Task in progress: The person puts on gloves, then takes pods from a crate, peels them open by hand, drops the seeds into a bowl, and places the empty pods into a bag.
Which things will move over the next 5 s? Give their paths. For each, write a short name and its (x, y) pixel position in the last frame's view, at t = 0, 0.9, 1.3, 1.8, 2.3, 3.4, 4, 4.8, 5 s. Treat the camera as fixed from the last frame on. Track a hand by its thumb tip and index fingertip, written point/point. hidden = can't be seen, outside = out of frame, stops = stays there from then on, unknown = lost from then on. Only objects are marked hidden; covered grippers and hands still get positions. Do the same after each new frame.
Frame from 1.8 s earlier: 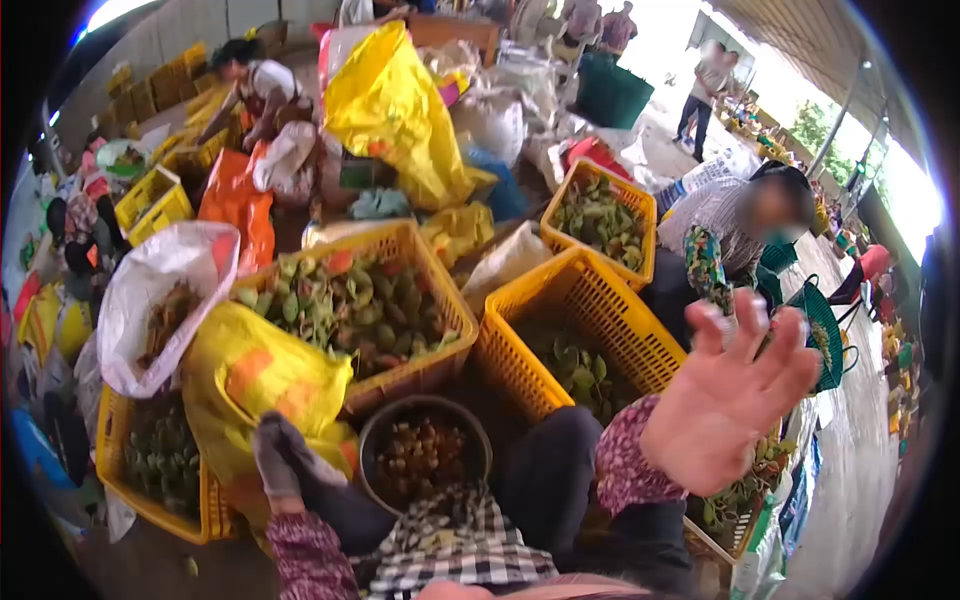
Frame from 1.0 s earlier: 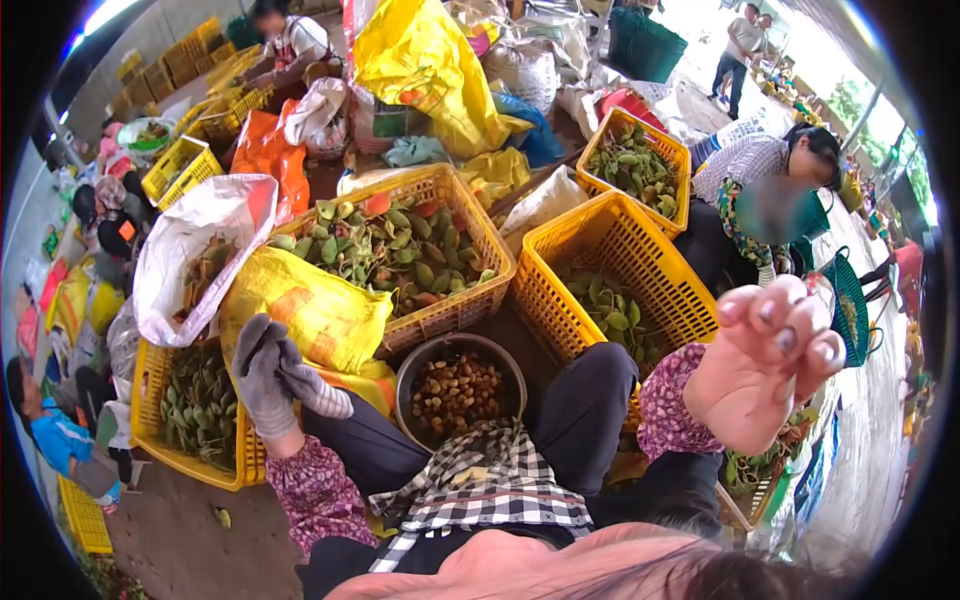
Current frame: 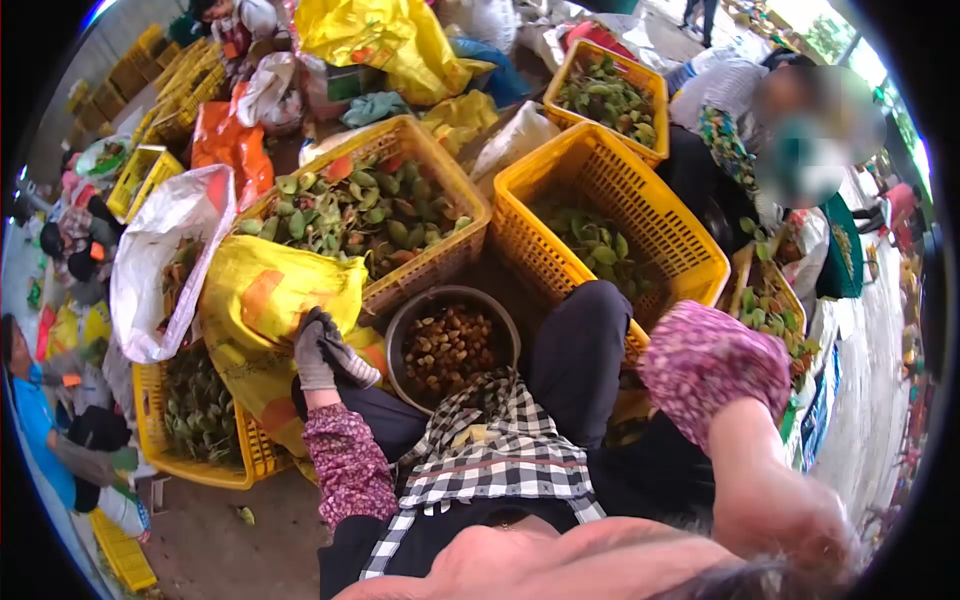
grey knit work glove: (342, 354) (345, 355) (345, 358) (346, 358) (350, 357) (275, 343) (290, 261) (365, 307) (380, 292)
left hand: (315, 324)/(316, 309) (314, 324)/(317, 311) (316, 324)/(316, 312) (320, 321)/(319, 307) (321, 322)/(321, 310) (263, 348)/(258, 328) (419, 317)/(443, 251) (309, 245)/(326, 234) (314, 260)/(335, 247)

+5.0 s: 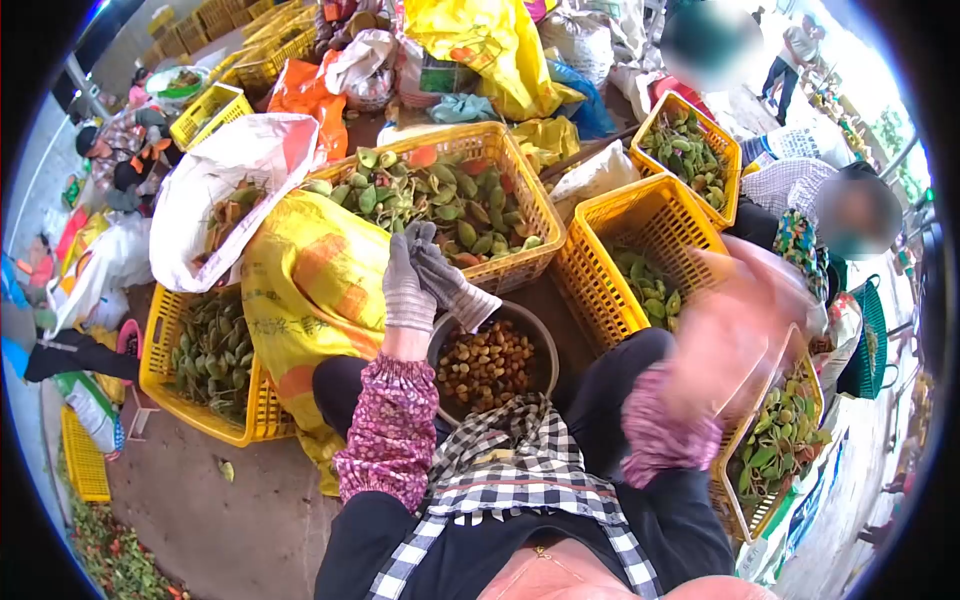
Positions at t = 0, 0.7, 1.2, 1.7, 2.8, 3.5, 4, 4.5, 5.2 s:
grey knit work glove: (453, 285) (535, 265) (631, 266) hidden hidden (561, 329) hidden hidden hidden
left hand: (395, 233)/(418, 227) (431, 285)/(445, 283) (627, 233)/(614, 255) (595, 316)/(592, 310) (597, 361)/(593, 363) (589, 395)/(578, 395) (534, 378)/(544, 368) (546, 328)/(557, 323) (546, 358)/(556, 356)
right hand: (661, 285)/(696, 228) (558, 242)/(541, 239) (641, 248)/(630, 232) (637, 314)/(648, 308) (576, 326)/(579, 313) (542, 324)/(537, 282) (567, 284)/(526, 286) (573, 311)/(500, 289) (560, 343)/(484, 368)

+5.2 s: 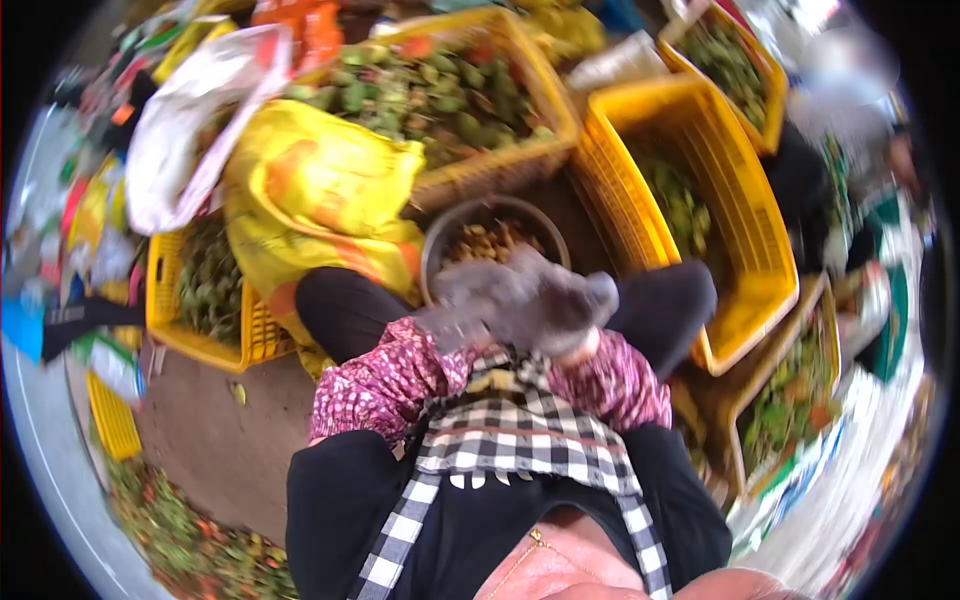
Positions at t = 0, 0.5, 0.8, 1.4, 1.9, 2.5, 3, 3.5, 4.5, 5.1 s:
green seed pod: hidden hidden hidden hidden (466, 96) (471, 222) (481, 245) (466, 229) (477, 226) hidden
left hand: (556, 272)/(568, 269) (641, 295)/(624, 261) (630, 283)/(621, 267) (508, 255)/(507, 250) (456, 176)/(462, 177) (456, 202)/(472, 189) (470, 219)/(474, 200) (469, 212)/(469, 200) (476, 215)/(478, 209) (149, 122)/(144, 126)
right hand: (567, 278)/(462, 307) (652, 176)/(649, 152) (617, 181)/(644, 160) (511, 101)/(512, 103) (462, 105)/(480, 97) (474, 234)/(472, 217) (490, 224)/(478, 224) (479, 221)/(471, 223) (463, 231)/(455, 215) (513, 162)/(510, 156)

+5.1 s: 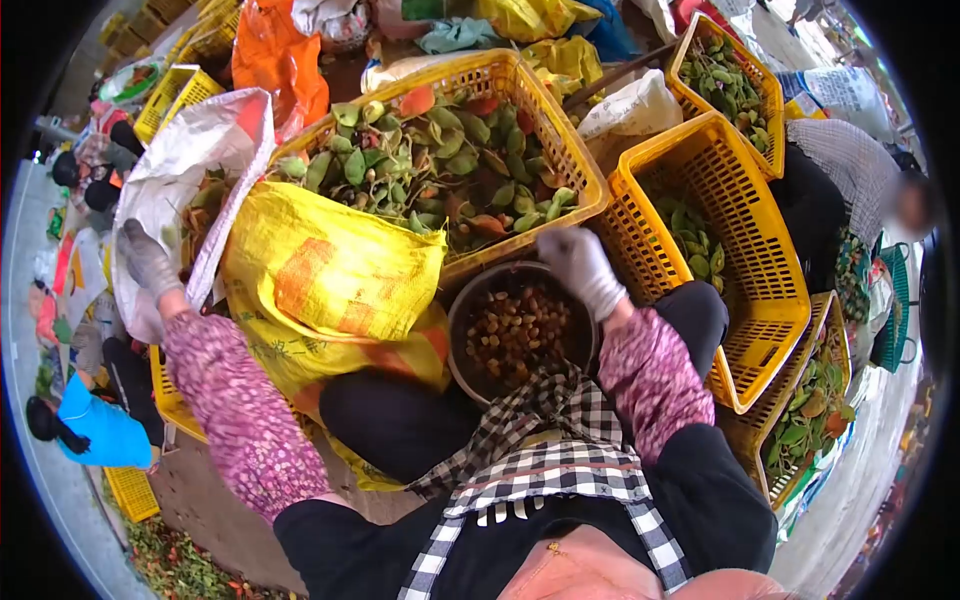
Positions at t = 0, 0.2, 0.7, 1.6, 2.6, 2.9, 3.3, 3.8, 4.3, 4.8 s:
green seed pod: hidden hidden (511, 192) hidden (483, 145) (473, 138) (473, 128) (471, 158) (497, 177) (423, 230)
left hand: (130, 222)/(125, 222) (262, 251)/(248, 224) (488, 206)/(513, 205) (470, 190)/(457, 186) (479, 158)/(496, 157) (474, 159)/(468, 134) (455, 159)/(465, 147) (431, 149)/(473, 154) (481, 167)/(482, 174) (369, 164)/(420, 151)
right hand: (543, 248)/(538, 240) (502, 194)/(495, 178) (538, 178)/(513, 180) (506, 162)/(511, 170) (519, 189)/(500, 211) (517, 145)/(512, 149) (457, 130)/(462, 129) (474, 165)/(479, 142) (494, 191)/(509, 165) (526, 227)/(502, 226)

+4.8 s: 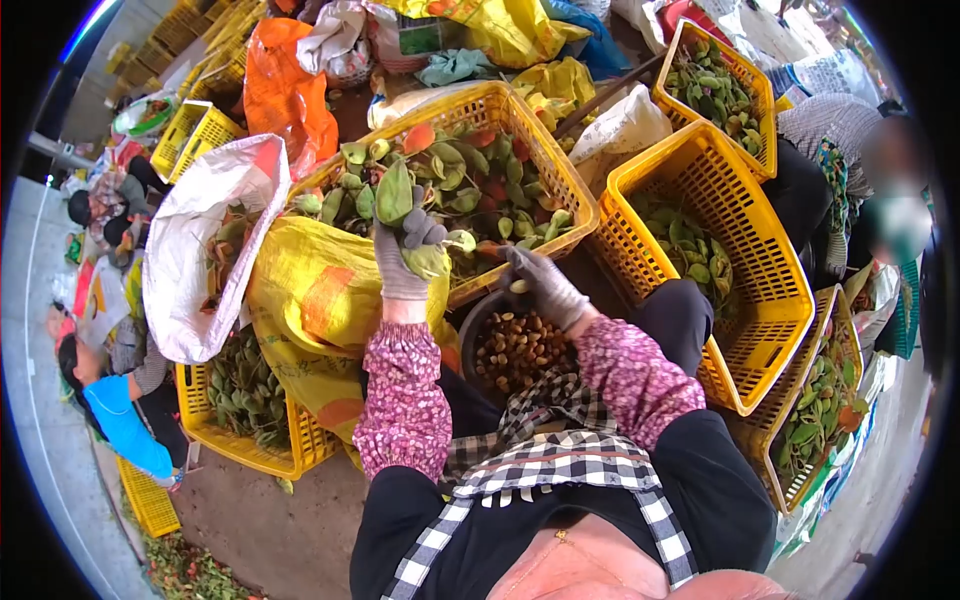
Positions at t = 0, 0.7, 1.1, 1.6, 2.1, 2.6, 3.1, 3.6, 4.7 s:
green seed pod: (425, 259) (488, 326) hidden hidden hidden hidden hidden hidden hidden
green seed pod: (394, 193) (460, 276) (473, 277) (460, 269) (457, 309) (502, 370) (268, 307) (194, 236) hidden
left hand: (375, 204)/(417, 191) (478, 283)/(472, 261) (489, 289)/(488, 279) (474, 273)/(486, 273) (463, 324)/(462, 328) (515, 385)/(494, 375) (264, 326)/(256, 300) (189, 241)/(180, 240) (463, 209)/(488, 202)
right hand: (515, 252)/(496, 251) (520, 250)/(491, 264) (490, 265)/(493, 265) (486, 281)/(488, 252) (468, 332)/(468, 302) (505, 389)/(505, 363) (525, 316)/(530, 300) (489, 371)/(486, 358) (502, 213)/(500, 201)

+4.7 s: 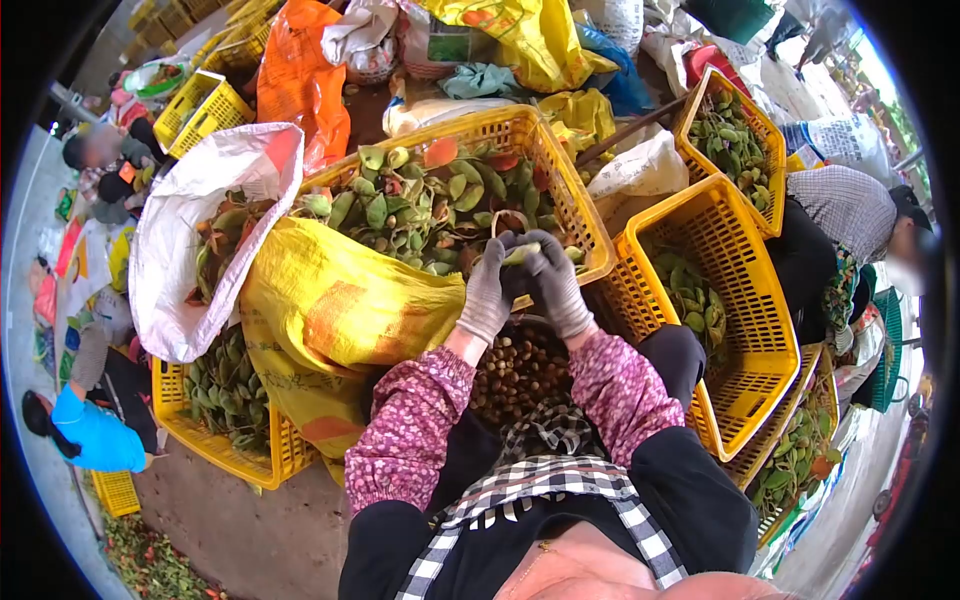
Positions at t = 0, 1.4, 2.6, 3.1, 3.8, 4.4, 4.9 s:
green seed pod: (519, 253) (252, 434) hidden hidden hidden hidden hidden
green seed pod: hidden hidden hidden (469, 286) (454, 283) (440, 280) (469, 279)
left hand: (489, 240)/(513, 236) (239, 415)/(239, 384) (556, 330)/(555, 328) (438, 250)/(456, 265) (536, 315)/(532, 321) (411, 236)/(430, 246) (458, 235)/(469, 242)
right hand: (530, 252)/(528, 237) (476, 233)/(471, 225) (537, 331)/(528, 324) (524, 345)/(522, 331) (514, 320)/(509, 314) (530, 239)/(541, 236) (515, 255)/(529, 247)

